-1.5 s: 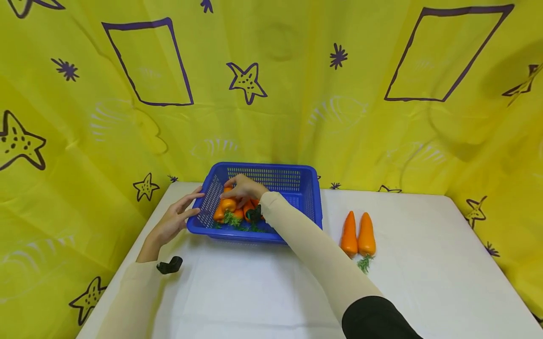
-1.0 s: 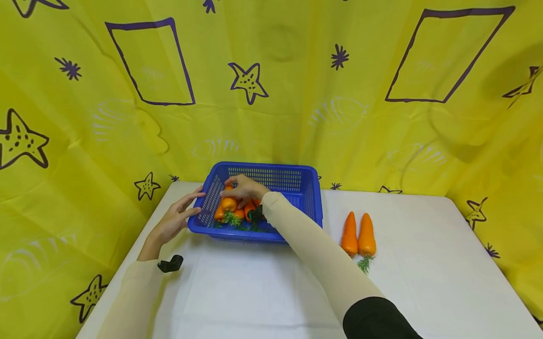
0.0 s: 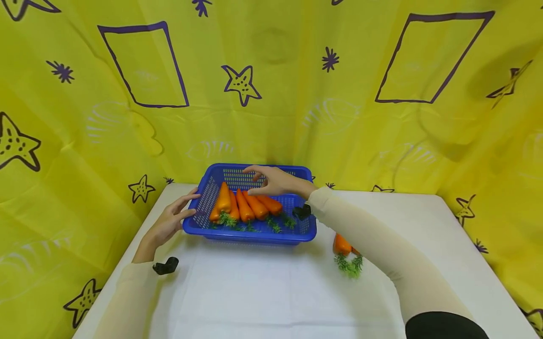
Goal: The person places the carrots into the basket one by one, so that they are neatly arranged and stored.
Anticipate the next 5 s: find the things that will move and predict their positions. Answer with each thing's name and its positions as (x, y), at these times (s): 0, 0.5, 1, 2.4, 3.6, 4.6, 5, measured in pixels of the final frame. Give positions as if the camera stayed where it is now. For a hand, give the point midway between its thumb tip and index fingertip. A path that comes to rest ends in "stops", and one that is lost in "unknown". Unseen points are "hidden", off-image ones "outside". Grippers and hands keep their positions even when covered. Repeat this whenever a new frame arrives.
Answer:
orange carrot with green leaves: (356, 250) (356, 250) (356, 250) (356, 250) (363, 234) (375, 219) (380, 205)
right hand: (249, 183) (285, 189) (329, 199) (361, 222) (360, 227) (370, 209) (373, 193)

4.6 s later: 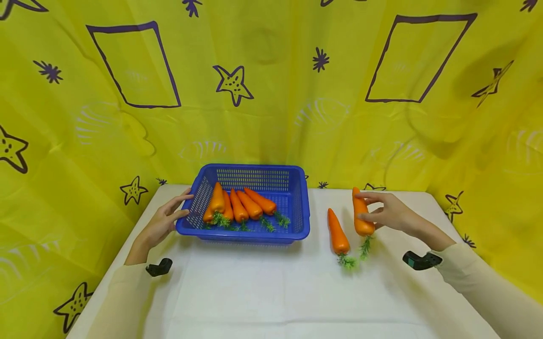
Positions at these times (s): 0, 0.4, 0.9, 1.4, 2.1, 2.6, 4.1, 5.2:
orange carrot with green leaves: (361, 214) (363, 199) (356, 193) (325, 184) (271, 182) (246, 191) (231, 200) (232, 199)
right hand: (362, 207) (364, 191) (357, 185) (324, 178) (269, 175) (243, 183) (227, 194) (242, 187)

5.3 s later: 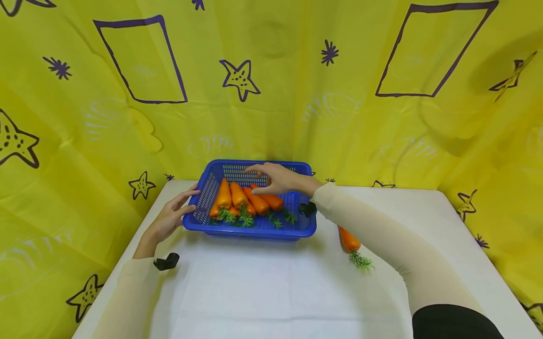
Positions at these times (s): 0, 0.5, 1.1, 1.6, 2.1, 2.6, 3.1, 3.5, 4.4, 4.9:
right hand: (253, 183) (282, 187) (323, 197) (347, 207) (348, 210) (347, 212) (347, 220) (346, 225) stops

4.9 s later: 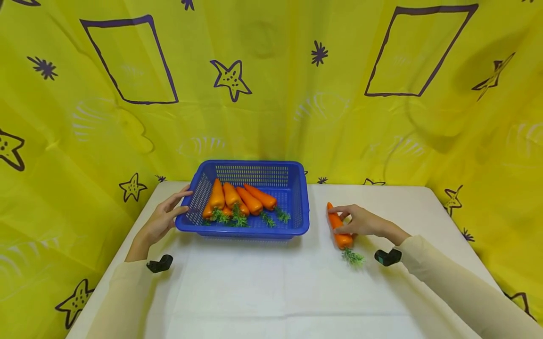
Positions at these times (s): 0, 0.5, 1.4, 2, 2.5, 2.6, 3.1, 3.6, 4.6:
orange carrot with green leaves: (339, 228) (344, 209) (348, 189) (318, 179) (281, 178) (277, 178) (262, 182) (253, 190) (243, 194)
right hand: (336, 223) (343, 205) (347, 184) (317, 175) (279, 173) (275, 174) (259, 178) (250, 186) (240, 189)

